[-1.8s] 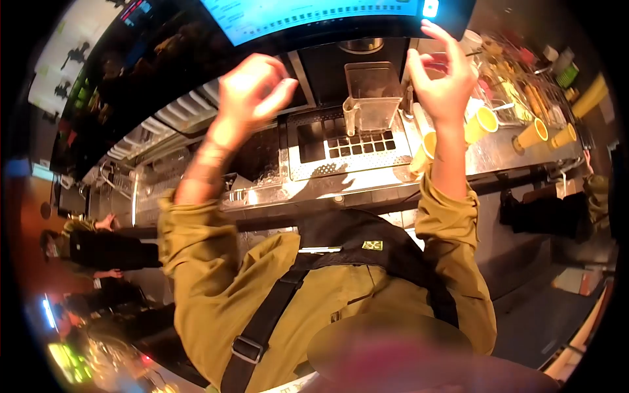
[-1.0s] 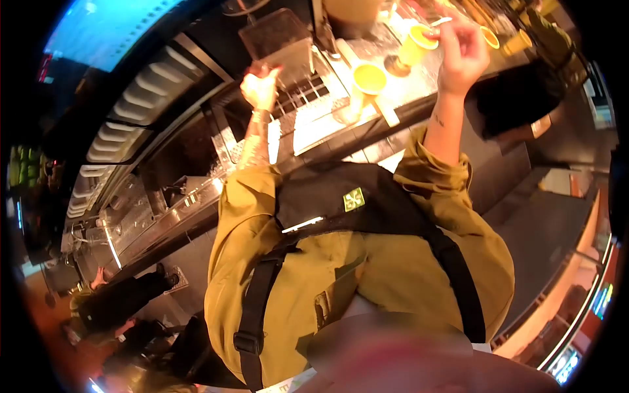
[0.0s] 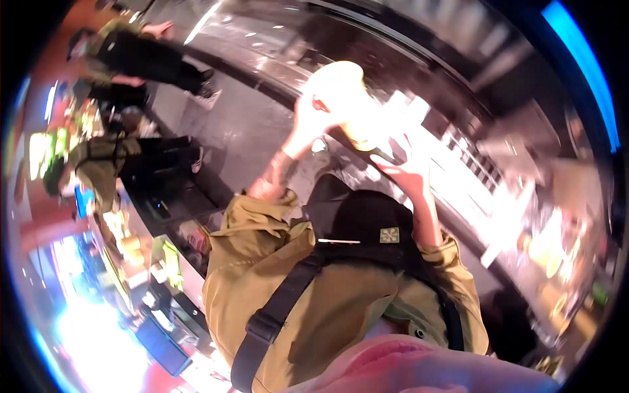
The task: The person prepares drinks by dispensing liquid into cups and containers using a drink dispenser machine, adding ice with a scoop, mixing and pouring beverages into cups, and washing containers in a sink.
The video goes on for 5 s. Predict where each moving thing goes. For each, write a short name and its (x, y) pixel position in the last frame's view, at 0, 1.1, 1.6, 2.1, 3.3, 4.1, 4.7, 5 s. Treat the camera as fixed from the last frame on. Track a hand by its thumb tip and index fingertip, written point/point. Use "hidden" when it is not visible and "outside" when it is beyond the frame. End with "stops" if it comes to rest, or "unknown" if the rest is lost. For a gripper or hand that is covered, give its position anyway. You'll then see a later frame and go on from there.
clear square blender pitcher: (511, 147) (511, 147) (531, 145) (528, 144) (527, 143) stops
yellow paper cup: (342, 98) (186, 26) (186, 26) (186, 26) hidden hidden hidden hidden
left hand: (347, 109)/(336, 86) (284, 45)/(285, 40) (520, 165)/(514, 143) (518, 158)/(502, 151) (517, 158)/(505, 147) (519, 160)/(507, 154) (517, 154)/(506, 151) (516, 154)/(506, 151)
right hand: (376, 156)/(395, 131) (392, 103)/(405, 97) unknown

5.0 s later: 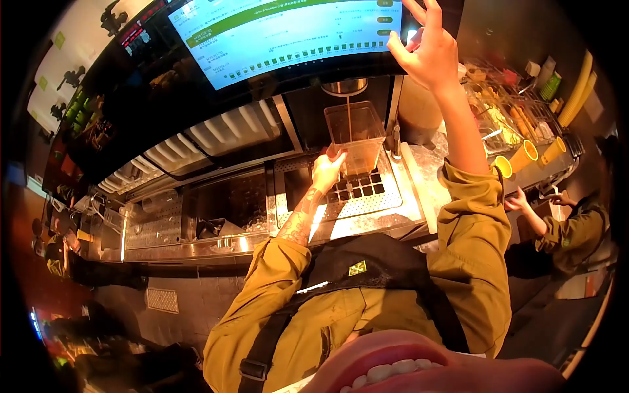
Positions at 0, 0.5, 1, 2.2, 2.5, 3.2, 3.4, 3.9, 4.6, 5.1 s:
clear square blender pitcher: (355, 136) (353, 137) (354, 136) (142, 225) (132, 230) (132, 233) (125, 241) (138, 241) (148, 240) (138, 243)
metal ice scoop: (228, 229) (228, 229) (228, 229) (223, 235) (222, 236) (234, 238) (235, 240) (221, 228) (200, 208) (143, 200)
left hand: (344, 154)/(339, 161) (346, 153)/(342, 166) (345, 152)/(344, 161) (143, 234)/(145, 242) (139, 247)/(141, 248) (144, 244)/(143, 246) (146, 246)/(144, 247) (139, 243)/(140, 241) (146, 250)/(146, 250) (144, 245)/(144, 244)
right hand: (393, 30)/outside (392, 95)/(407, 58) (424, 146)/(438, 129) (223, 215)/(224, 213) (225, 237)/(227, 234) (238, 231)/(239, 229) (229, 238)/(233, 237) (223, 226)/(225, 223) (209, 205)/(210, 202) (138, 196)/(145, 191)

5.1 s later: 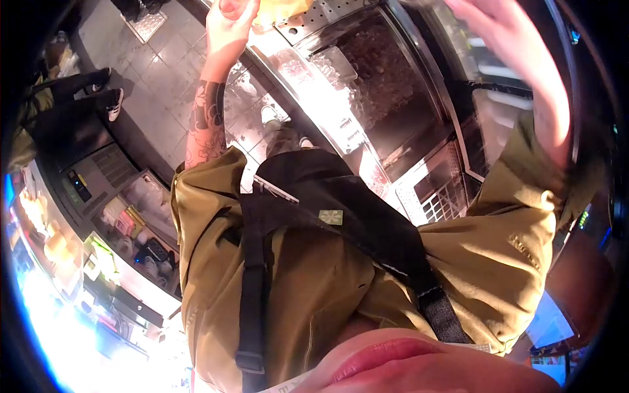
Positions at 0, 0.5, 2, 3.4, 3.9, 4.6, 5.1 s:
clear square blender pitcher: (280, 10) (272, 30) outside outside hidden hidden hidden
metal ice scoop: (428, 5) (322, 63) outside (344, 73) hidden hidden hidden
left hand: outside (264, 1)/outside outside outside unknown
right hand: outside/(447, 5) (328, 83)/(330, 80) (436, 11)/(430, 9) (359, 67)/(360, 75) (301, 54)/(299, 66) (232, 67)/(244, 77) (270, 50)/(270, 60)

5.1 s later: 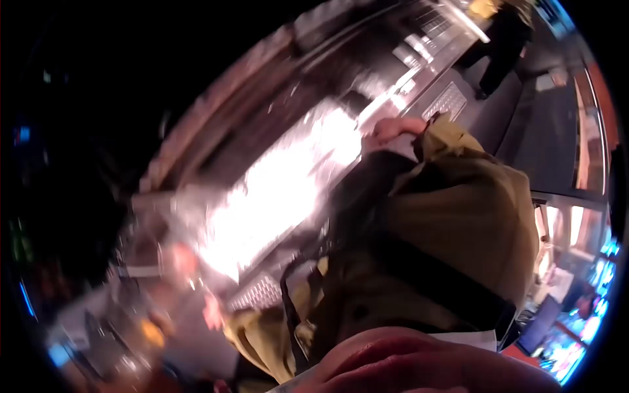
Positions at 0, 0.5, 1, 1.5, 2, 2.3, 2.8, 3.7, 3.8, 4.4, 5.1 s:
clear plastic shaker cup: (205, 207) (203, 206) (201, 206) (349, 167) (363, 132) (361, 126) (368, 127) (392, 90) (409, 79) hidden hidden
left hand: (224, 285)/(219, 295) (267, 209)/(256, 217) (202, 221)/(186, 226) (343, 166)/(326, 198) (355, 126)/(338, 148) (355, 126)/(335, 150) (360, 121)/(340, 148) (365, 69)/(348, 83) (387, 69)/(372, 80) (489, 21)/(483, 10) (495, 19)/(482, 14)
right hand: (370, 141)/(372, 143) (401, 76)/(400, 76) (347, 99)/(346, 97) (360, 104)/(359, 99) (438, 38)/(436, 34) unknown

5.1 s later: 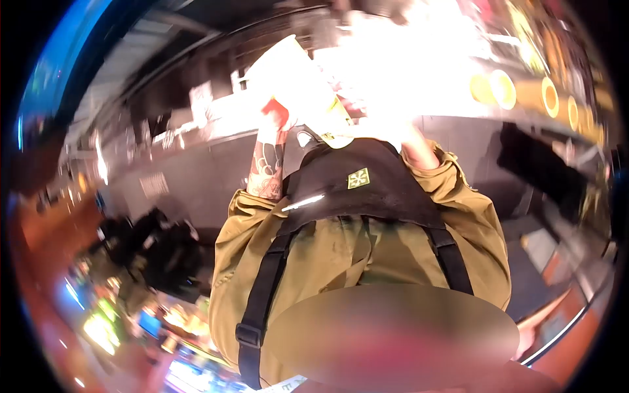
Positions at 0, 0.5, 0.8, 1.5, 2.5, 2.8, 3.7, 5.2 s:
yellow paper cup: (300, 88) (118, 208) (93, 193) (91, 178) stops
yellow paper cup: hidden hidden hidden hidden (501, 92) (475, 86) (299, 32) (228, 54)
left hand: (292, 106)/(291, 81) (119, 211)/(113, 208) (93, 189)/(90, 195) (133, 189)/(143, 195) (409, 92)/(405, 68) (500, 58)/(491, 58) outside (214, 70)/(197, 39)
right hand: (342, 130)/(339, 108) (175, 171)/(169, 160) (152, 169)/(152, 160) (183, 150)/(183, 140) (496, 99)/(519, 105) (500, 120)/(522, 109) (304, 94)/(346, 39) unknown

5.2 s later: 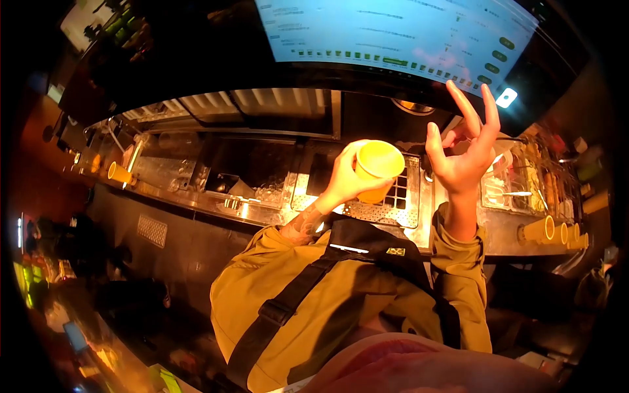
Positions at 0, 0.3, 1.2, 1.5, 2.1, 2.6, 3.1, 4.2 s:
yellow paper cup: (377, 169) (390, 143) (403, 128) (402, 127) (401, 128) (403, 130) (398, 125) (393, 127)
left hand: (389, 179)/(378, 147) (401, 145)/(391, 124) (415, 128)/(405, 107) (415, 128)/(404, 107) (413, 130)/(403, 108) (415, 134)/(404, 113) (412, 133)/(396, 110) (411, 135)/(395, 111)
right hand: (433, 122)/(487, 86) (487, 99)/(542, 89) (511, 165)/(558, 160) (505, 173)/(549, 168) (496, 174)/(538, 165) (495, 178)/(530, 165) (489, 181)/(517, 168) (478, 174)/(502, 159)

